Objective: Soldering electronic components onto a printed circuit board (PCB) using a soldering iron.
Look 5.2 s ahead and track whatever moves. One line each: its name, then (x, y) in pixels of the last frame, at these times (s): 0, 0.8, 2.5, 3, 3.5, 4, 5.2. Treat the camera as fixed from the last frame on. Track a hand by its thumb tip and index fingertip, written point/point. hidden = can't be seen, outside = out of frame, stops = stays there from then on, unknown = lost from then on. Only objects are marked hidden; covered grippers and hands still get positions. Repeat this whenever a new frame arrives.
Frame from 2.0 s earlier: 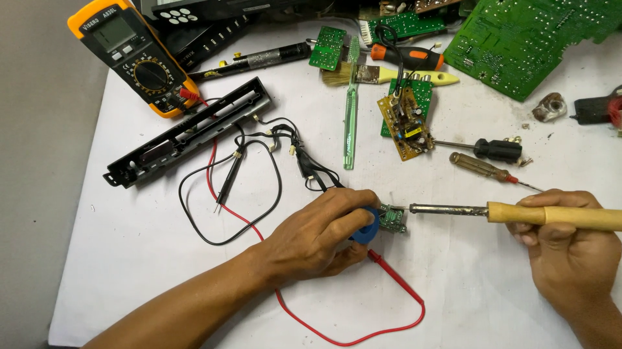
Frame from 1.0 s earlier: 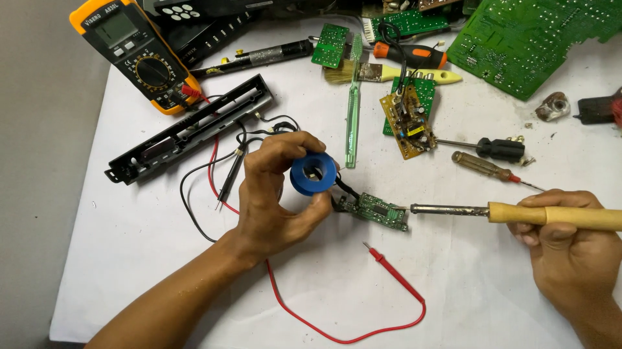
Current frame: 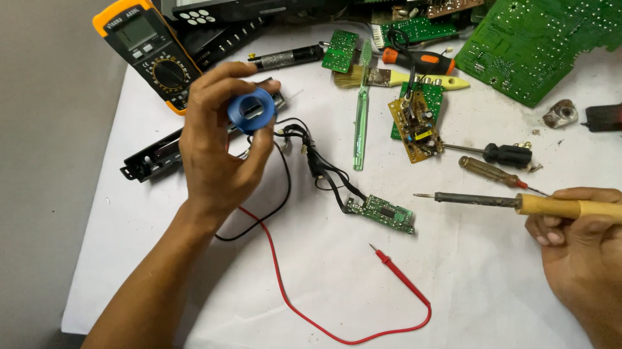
soldering iron with wooden handle: (536, 206) (541, 201) (607, 172) (547, 201) (531, 200) (532, 211) (525, 215)
blue solder wire spool: (252, 110) (300, 113) (306, 114) stops
small green circuit board with black wires: (385, 212) (385, 212) (403, 212) (405, 205) stops
left hand: (268, 117)/(250, 90) (324, 129)/(319, 92) (387, 219)/(376, 197) (387, 216)/(376, 193) stops
right hand: (598, 207)/(563, 197) (596, 197)/(568, 195) (607, 209)/(617, 199) (607, 200)/(585, 202) (599, 199)/(572, 203) (590, 209)/(571, 211) (577, 212)/(566, 215)

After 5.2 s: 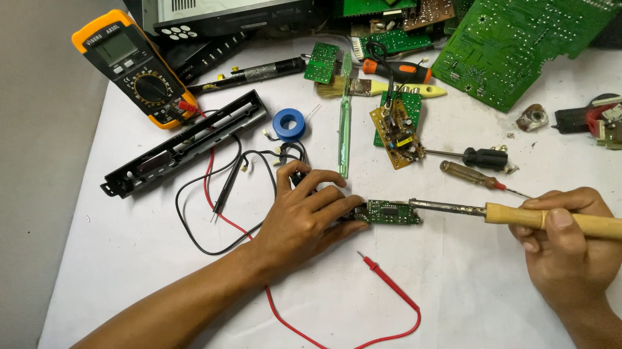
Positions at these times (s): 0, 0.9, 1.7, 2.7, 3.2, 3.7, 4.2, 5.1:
soldering iron with wooden handle: (504, 215) (502, 215) (499, 213) (515, 203) (513, 188) (531, 197) (530, 197) (510, 218)
blue solder wire spool: (289, 124) (289, 124) (289, 124) (289, 124) (289, 123) (309, 116) (333, 160) (353, 209)
left hand: (372, 222)/(361, 198) (371, 222)/(361, 198) (371, 220)/(361, 199) (305, 150)/(304, 114) (302, 143)/(304, 112) (310, 131)/(323, 102) (333, 170)/(348, 146) (355, 223)/(362, 206)
right hand: (552, 210)/(542, 214) (547, 209)/(537, 212) (544, 211)/(532, 212) (569, 196)/(554, 198) (541, 194)/(550, 186) (580, 182)/(583, 194) (571, 181)/(569, 195) (544, 210)/(546, 211)

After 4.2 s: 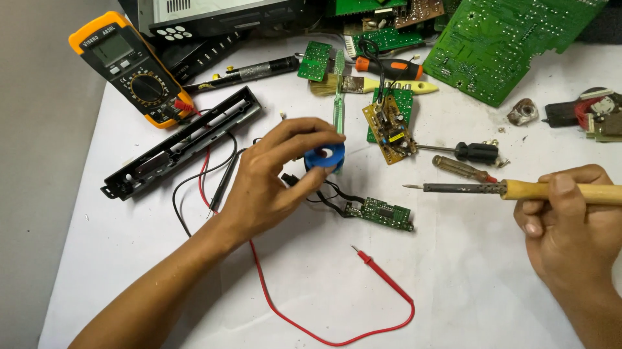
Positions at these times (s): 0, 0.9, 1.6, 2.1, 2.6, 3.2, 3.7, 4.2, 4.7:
soldering iron with wooden handle: (521, 190) (502, 211) (501, 213) (498, 213) (497, 214) (497, 216) (496, 216) (499, 214) (509, 210)
blue solder wire spool: (325, 155) (346, 203) (348, 202) (350, 201) (350, 201) (351, 202) (351, 202) (349, 200) (309, 153)
left hand: (325, 165)/(339, 141) (348, 217)/(354, 200) (351, 214)/(355, 203) (354, 214)/(357, 203) (354, 214)/(356, 202) (354, 215)/(358, 203) (354, 215)/(358, 203) (352, 213)/(357, 201) (316, 168)/(316, 159)
right hand: (560, 173)/(559, 187) (534, 202)/(537, 203) (533, 204)/(538, 204) (530, 203)/(538, 205) (528, 203)/(535, 205) (528, 209)/(537, 209) (526, 209)/(535, 209) (531, 208)/(537, 206) (544, 206)/(536, 208)

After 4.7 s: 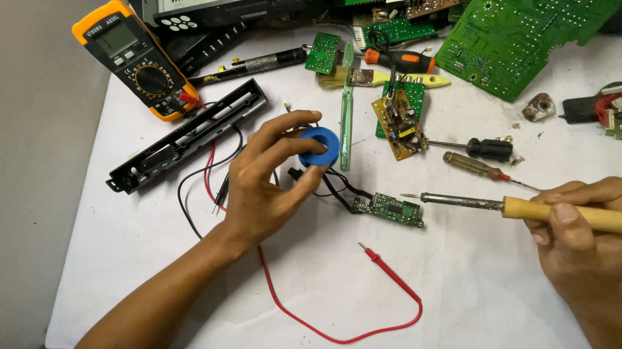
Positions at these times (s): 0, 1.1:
right hand: (559, 206)/(550, 208) (543, 206)/(550, 204)

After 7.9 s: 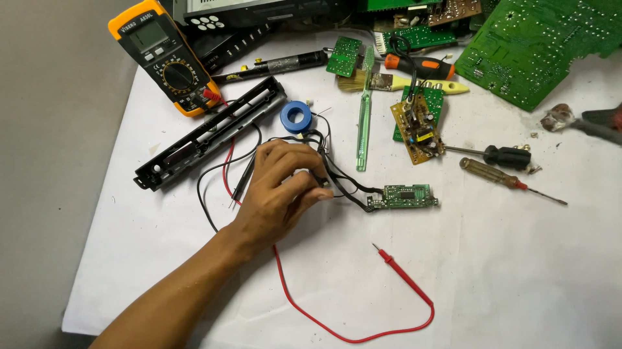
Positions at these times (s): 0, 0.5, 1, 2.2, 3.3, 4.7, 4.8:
soldering iron with wooden handle: hidden hidden (576, 179) (529, 234) (522, 241) (507, 242) (507, 241)
left hand: (329, 194)/(309, 192) (346, 195)/(341, 176) (352, 196)/(324, 193) (374, 206)/(370, 198) (375, 207)/(371, 190) stops

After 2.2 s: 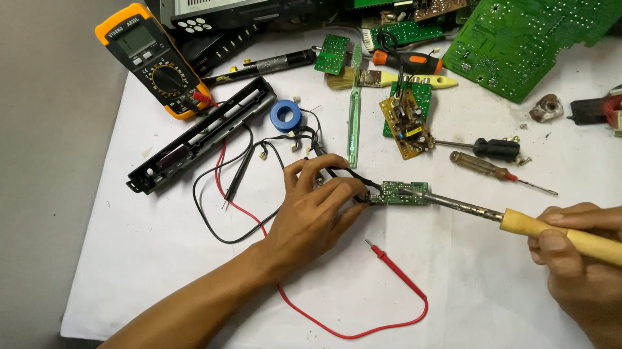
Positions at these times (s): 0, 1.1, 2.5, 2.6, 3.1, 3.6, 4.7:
soldering iron with wooden handle: (520, 224) (513, 231) (499, 233) stops
right hand: (552, 226)/(557, 221) (542, 235)/(551, 231) (522, 239)/(532, 235) (521, 238)/(539, 234) (521, 242)/(537, 235) (519, 236)/(529, 237) (518, 240)/(537, 234)

